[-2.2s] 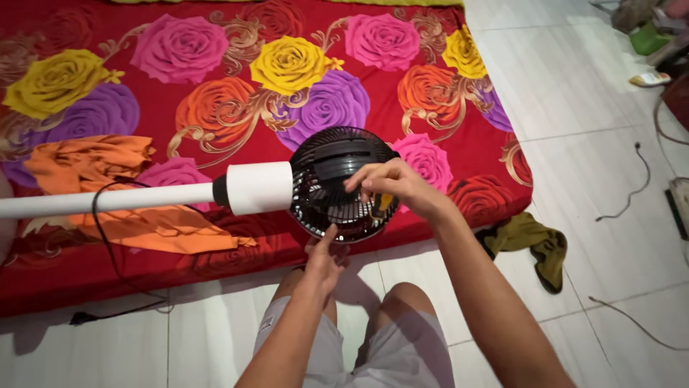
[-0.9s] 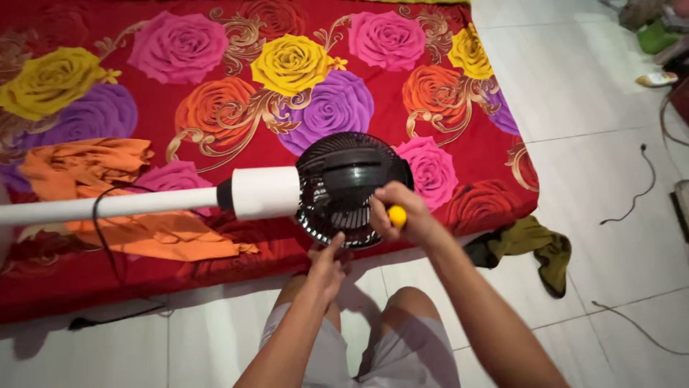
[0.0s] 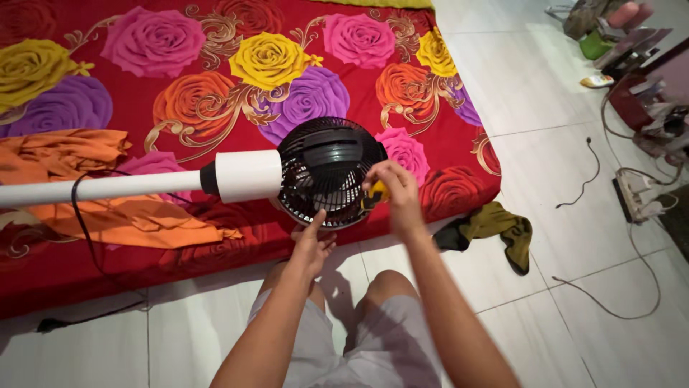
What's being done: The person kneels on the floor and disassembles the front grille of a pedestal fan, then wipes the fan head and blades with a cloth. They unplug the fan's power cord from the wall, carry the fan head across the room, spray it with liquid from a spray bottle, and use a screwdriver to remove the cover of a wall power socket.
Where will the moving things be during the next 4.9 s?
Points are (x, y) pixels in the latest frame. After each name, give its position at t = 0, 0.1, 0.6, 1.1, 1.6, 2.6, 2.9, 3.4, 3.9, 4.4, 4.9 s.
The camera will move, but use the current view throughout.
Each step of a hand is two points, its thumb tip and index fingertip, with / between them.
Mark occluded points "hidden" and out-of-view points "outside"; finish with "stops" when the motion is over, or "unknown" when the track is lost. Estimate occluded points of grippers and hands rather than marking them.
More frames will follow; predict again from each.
black and white pedestal fan: (312, 174) (314, 173) (319, 173) (319, 170) (322, 162) (315, 161) (307, 166) (326, 116) (326, 116) (298, 191) (296, 187)
yellow and black screwdriver: (376, 193) (386, 185) (385, 189) (383, 192) (382, 195) (429, 151) (468, 158) (456, 112) (325, 115) hidden hidden
left hand: (324, 212)/(314, 213) (327, 211)/(317, 212) (333, 213)/(316, 213) (333, 211)/(311, 209) (335, 203)/(316, 203) (327, 202)/(314, 203) (312, 215)/(307, 219) (356, 225)/(344, 251) (337, 120)/(321, 107) (376, 133)/(365, 128) (355, 147)/(346, 149)
right hand: (380, 168)/(370, 176) (378, 190)/(371, 180) (382, 207)/(388, 207) (374, 196)/(384, 193) (407, 193)/(407, 193) (440, 163)/(437, 149) (459, 158)/(474, 143) (447, 120)/(468, 104) (393, 189)/(398, 163) (365, 185)/(359, 183) (363, 184)/(357, 182)

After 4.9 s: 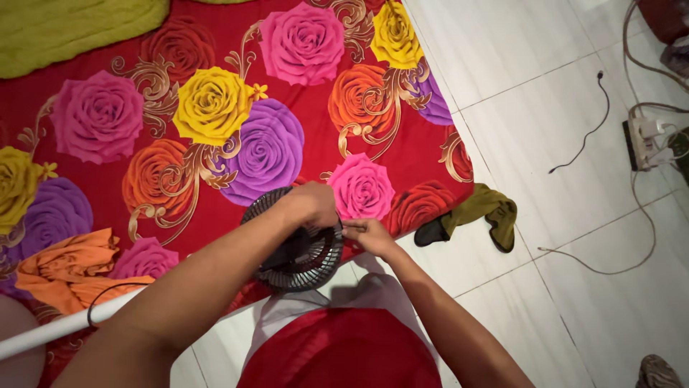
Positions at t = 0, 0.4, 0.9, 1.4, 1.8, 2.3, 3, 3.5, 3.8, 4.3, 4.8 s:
black and white pedestal fan: (286, 257) (288, 256) (288, 254) (292, 263) (295, 257) (292, 244) (297, 262) (299, 266) (290, 261) (297, 224) (281, 237)
yellow and black screwdriver: hidden hidden (316, 212) (322, 221) (326, 228) hidden hidden hidden (334, 225) (316, 219) (296, 212)
left hand: (324, 219)/(319, 216) (337, 220)/(322, 224) (343, 222)/(330, 225) (338, 235)/(337, 228) (347, 232)/(342, 231) (333, 243)/(342, 235) (346, 238)/(345, 230) (345, 242)/(348, 231) (352, 237)/(351, 234) (358, 257)/(361, 250) (368, 235)/(364, 228)
right hand: (342, 231)/(339, 222) (341, 232)/(337, 223) (342, 231)/(339, 224) (344, 232)/(337, 228) (342, 232)/(338, 226) (346, 233)/(347, 230) (328, 231)/(321, 229) (331, 234)/(324, 230) (331, 233)/(323, 226) (340, 245)/(330, 232) (343, 243)/(331, 226)

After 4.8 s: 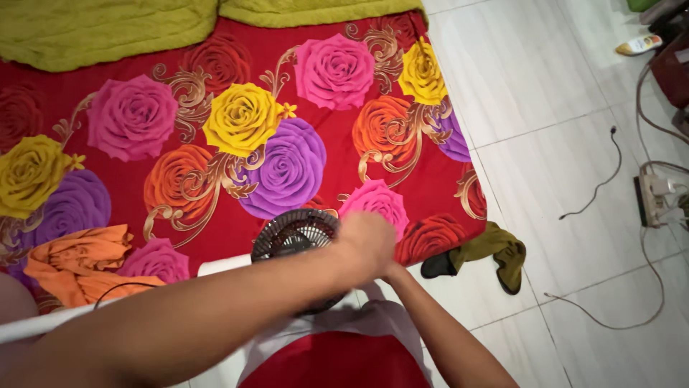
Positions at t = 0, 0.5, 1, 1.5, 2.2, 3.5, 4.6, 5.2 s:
black and white pedestal fan: (293, 246) (296, 272) (301, 290) (295, 284) (302, 285) (291, 281) stops
yellow and black screwdriver: (312, 223) (292, 213) hidden hidden hidden (303, 220) hidden hidden
left hand: (378, 253)/(375, 246) (280, 217)/(277, 211) (323, 212)/(320, 212) (322, 216)/(321, 212) (325, 237)/(326, 229) (321, 220)/(313, 226) (326, 231)/(328, 221) (305, 244)/(315, 231)
right hand: (350, 260)/(339, 242) (323, 208)/(323, 206) (326, 221)/(328, 222) (328, 220)/(327, 227) (333, 227)/(333, 230) (319, 229)/(317, 224) (308, 261)/(306, 231) (308, 256)/(302, 234)

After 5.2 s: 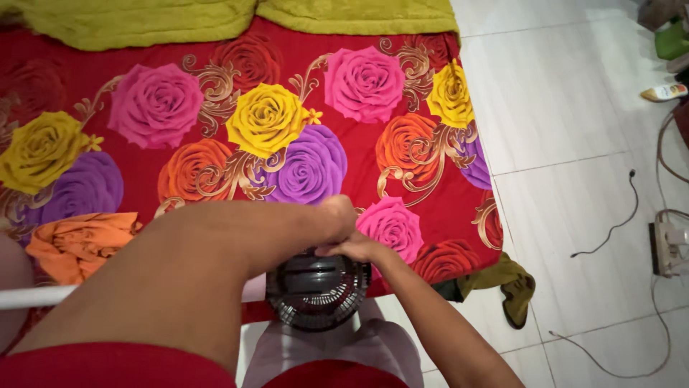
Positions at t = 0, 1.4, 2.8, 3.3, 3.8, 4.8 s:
black and white pedestal fan: (304, 280) (295, 297) (294, 298) (296, 302) (292, 296) (287, 307)
yellow and black screwdriver: hidden hidden hidden hidden (262, 258) (241, 355)
left hand: (321, 245)/(331, 233) (274, 260)/(272, 254) (281, 262)/(280, 255) (291, 271)/(292, 260) (281, 264)/(280, 259) (244, 353)/(236, 347)
right hand: (321, 258)/(316, 235) (304, 298)/(306, 238) (296, 294)/(302, 240) (297, 292)/(304, 239) (297, 295)/(305, 241) (297, 293)/(296, 266)

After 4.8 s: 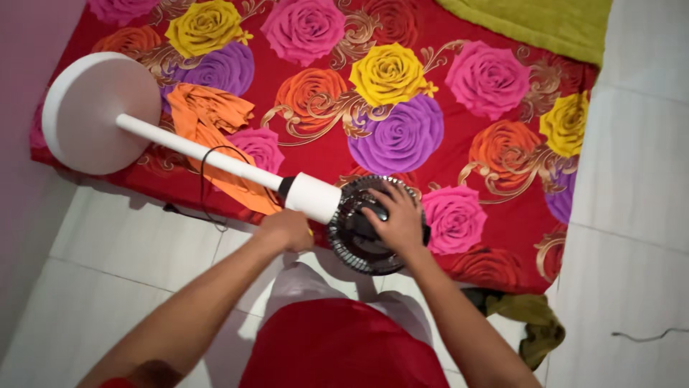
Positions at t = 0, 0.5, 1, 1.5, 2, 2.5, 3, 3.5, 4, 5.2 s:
black and white pedestal fan: (351, 220) (355, 221) (360, 218) (357, 222) (358, 221) (359, 223) (362, 217) (363, 228) (360, 215) (85, 187)
yellow and black screwdriver: (310, 231) (315, 244) (322, 248) (328, 252) (333, 256) (328, 219) (323, 182) (318, 147) (312, 150) (312, 150)
left hand: (304, 237)/(296, 233) (313, 254)/(309, 252) (361, 257)/(359, 255) (339, 263)/(336, 259) (327, 267)/(333, 264) (337, 271)/(338, 266) (342, 260)/(342, 254) (320, 168)/(314, 147) (305, 223)/(323, 174) (32, 237)/(13, 195)
right hand: (364, 212)/(371, 192) (375, 214)/(381, 192) (369, 221)/(376, 197) (363, 225)/(371, 203) (367, 219)/(375, 197) (363, 225)/(371, 204) (372, 217)/(379, 195) (441, 241)/(431, 245) (448, 224)/(426, 231) (35, 109)/(52, 46)

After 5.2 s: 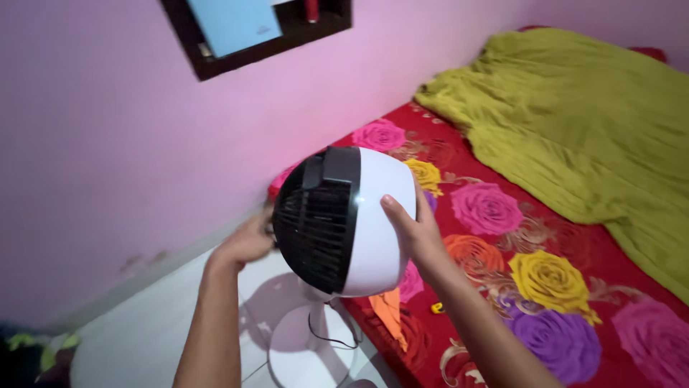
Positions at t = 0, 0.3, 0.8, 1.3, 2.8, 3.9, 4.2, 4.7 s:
black and white pedestal fan: (340, 235) (294, 240) (279, 258) (297, 262) outside outside outside hidden
left hand: (282, 241)/(290, 214) (267, 179)/(252, 161) (260, 221)/(242, 182) (298, 315)/(292, 289) outside (551, 371)/(540, 348) (596, 352)/(574, 306) outside
right hand: (386, 197)/(397, 171) (323, 200)/(340, 166) (314, 220)/(325, 181) (364, 223)/(342, 209) outside outside outside unknown

